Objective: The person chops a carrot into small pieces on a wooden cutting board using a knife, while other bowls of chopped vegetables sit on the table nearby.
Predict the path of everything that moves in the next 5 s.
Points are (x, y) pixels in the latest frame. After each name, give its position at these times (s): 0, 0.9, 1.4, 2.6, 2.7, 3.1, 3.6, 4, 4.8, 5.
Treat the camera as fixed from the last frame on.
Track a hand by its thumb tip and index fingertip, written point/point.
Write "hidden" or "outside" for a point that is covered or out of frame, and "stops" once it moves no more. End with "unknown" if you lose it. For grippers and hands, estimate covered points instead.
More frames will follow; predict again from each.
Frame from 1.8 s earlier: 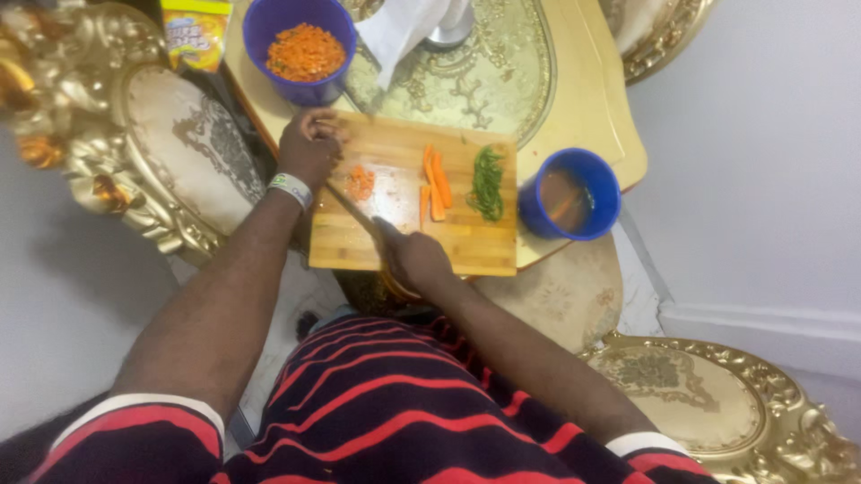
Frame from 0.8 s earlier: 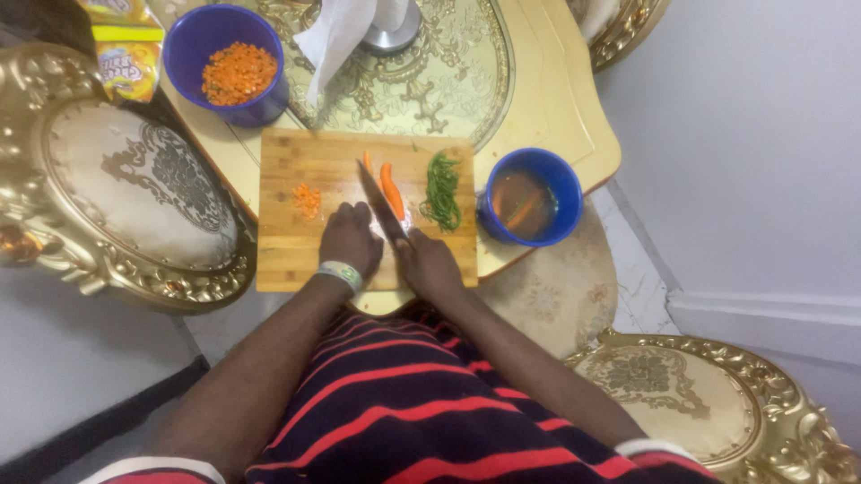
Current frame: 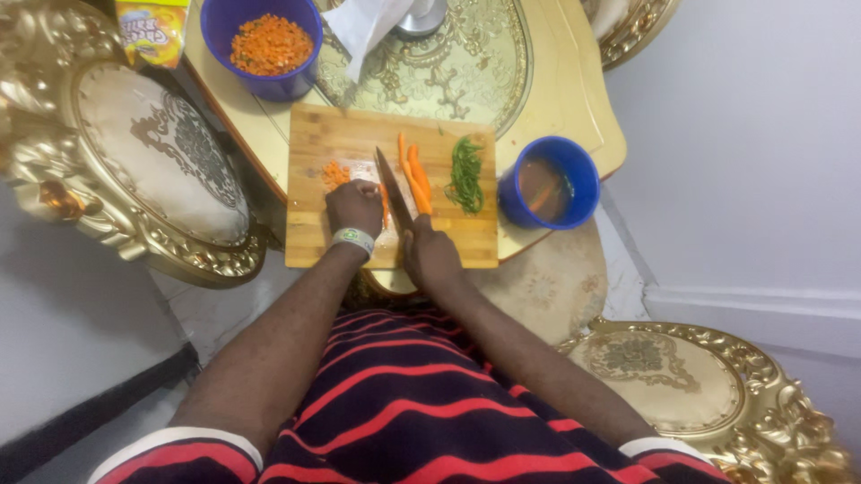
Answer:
kitchen knife: (396, 199) (388, 192) (412, 262) (390, 212) (389, 212) (393, 218) (419, 254) (398, 211) (406, 250) (431, 263)
left hand: (376, 191)/(376, 187) (377, 193)/(382, 191) (380, 189)/(373, 197) (369, 193)/(375, 195) (370, 193)/(375, 194) (373, 195)/(375, 196) (390, 192)/(375, 198) (371, 187)/(373, 190) (378, 191)/(374, 196) (393, 188)/(377, 197)
right hand: (409, 234)/(422, 228) (397, 238)/(411, 229) (429, 308)/(439, 309) (396, 250)/(409, 245) (398, 248)/(411, 244) (400, 257)/(411, 247) (433, 287)/(443, 295) (403, 244)/(415, 245) (418, 279)/(429, 281) (441, 295)/(447, 303)

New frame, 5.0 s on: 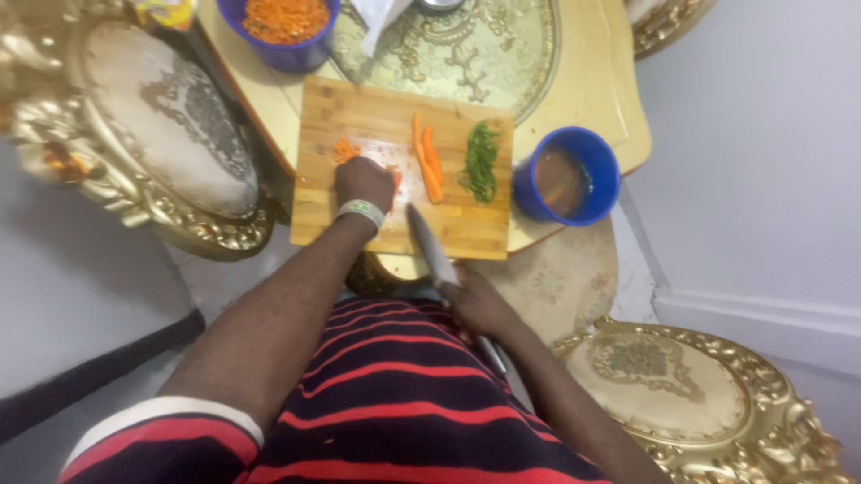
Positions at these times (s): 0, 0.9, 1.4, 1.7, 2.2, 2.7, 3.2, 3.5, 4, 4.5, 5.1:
kitchen knife: (430, 250) (399, 202) (403, 223) (395, 220) (390, 202) (386, 207) (377, 208) (373, 210) (347, 181) (358, 194) (354, 186)
short thin carrot strip: (396, 179) (364, 183) (358, 181) (357, 183) (351, 186) (349, 189) (349, 188) (347, 187) (350, 192) (343, 188) (340, 186)
left hand: (398, 169)/(380, 178) (363, 196)/(353, 184) (355, 195)/(345, 177) (356, 203)/(345, 182) (353, 200)/(342, 185) (351, 200)/(345, 187) (348, 195)/(344, 191) (345, 191)/(343, 193) (348, 193)/(348, 194) (340, 190)/(340, 192) (338, 190)/(338, 194)
right hand: (438, 284)/(444, 292) (409, 239)/(421, 238) (422, 253)/(431, 251) (416, 250)/(426, 247) (417, 231)/(426, 230) (411, 235)/(417, 232) (413, 248)/(391, 202) (412, 257)/(388, 203) (381, 233)/(367, 181) (400, 242)/(375, 188) (396, 233)/(369, 179)

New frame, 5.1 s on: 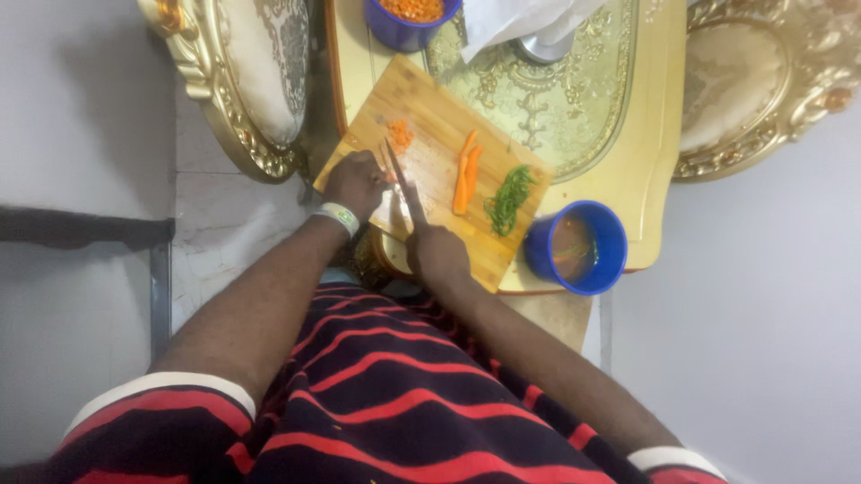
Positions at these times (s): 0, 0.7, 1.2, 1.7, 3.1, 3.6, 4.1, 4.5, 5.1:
kitchen knife: (402, 183) (404, 160) (398, 166) (398, 174) (395, 199) (388, 183) (394, 186) stops
right hand: (417, 242)/(418, 184) (413, 216)/(424, 165) (401, 220)/(418, 169) (400, 227)/(415, 180) (402, 251)/(413, 206) (398, 240)/(406, 195) (391, 236)/(412, 189) stops

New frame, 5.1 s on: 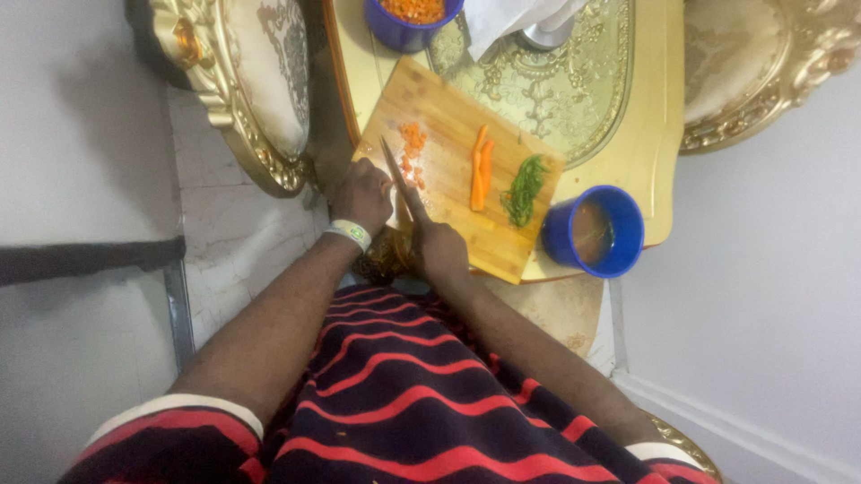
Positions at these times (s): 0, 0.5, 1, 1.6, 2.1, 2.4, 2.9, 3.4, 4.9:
kitchen knife: (398, 179) (402, 186) (406, 222) (406, 184) (501, 194) (473, 170) (450, 166) (401, 154) (451, 177)
thick carrot slice: (476, 192) (476, 192) (476, 192) (476, 192) (456, 196) (439, 192) (324, 168) (342, 166) (442, 166)
long carrot strips: (484, 159) (484, 159) (484, 159) (484, 159) (484, 159) (469, 159) (465, 165) (474, 170) (474, 170)
small pile of diced carrot: (412, 148) (412, 148) (412, 148) (405, 155) (393, 144) stops
left hand: (388, 189)/(385, 192) (393, 185)/(389, 188) (354, 171)/(348, 160) (347, 173)/(341, 160) (442, 192)/(448, 190) (429, 201)/(427, 198) (326, 170)/(315, 161) (339, 165)/(332, 164) (433, 163)/(433, 162)
right hand: (401, 232)/(417, 186) (403, 234)/(415, 186) (447, 244)/(451, 240) (432, 213)/(438, 210) (493, 231)/(497, 244) (475, 208)/(477, 216) (440, 207)/(450, 209) (404, 204)/(417, 195) (445, 208)/(453, 209)

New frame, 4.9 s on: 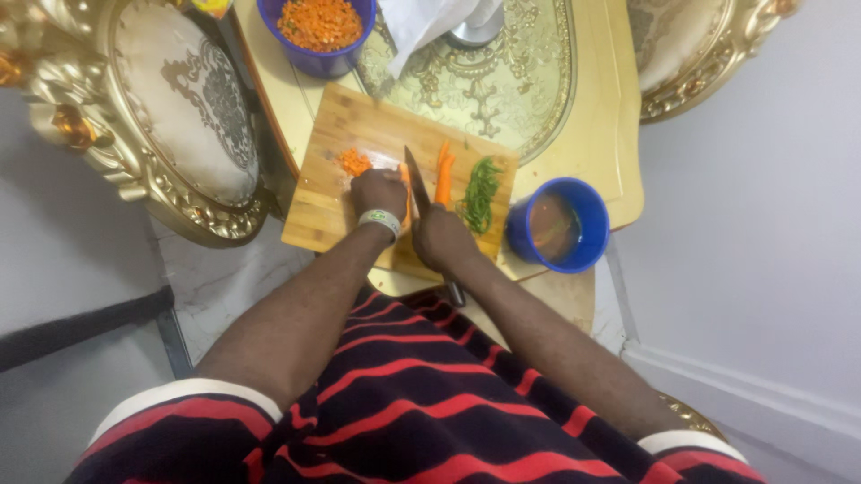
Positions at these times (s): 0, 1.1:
kitchen knife: (418, 188) (434, 245)
right hand: (418, 221)/(428, 219) (437, 274)/(451, 281)

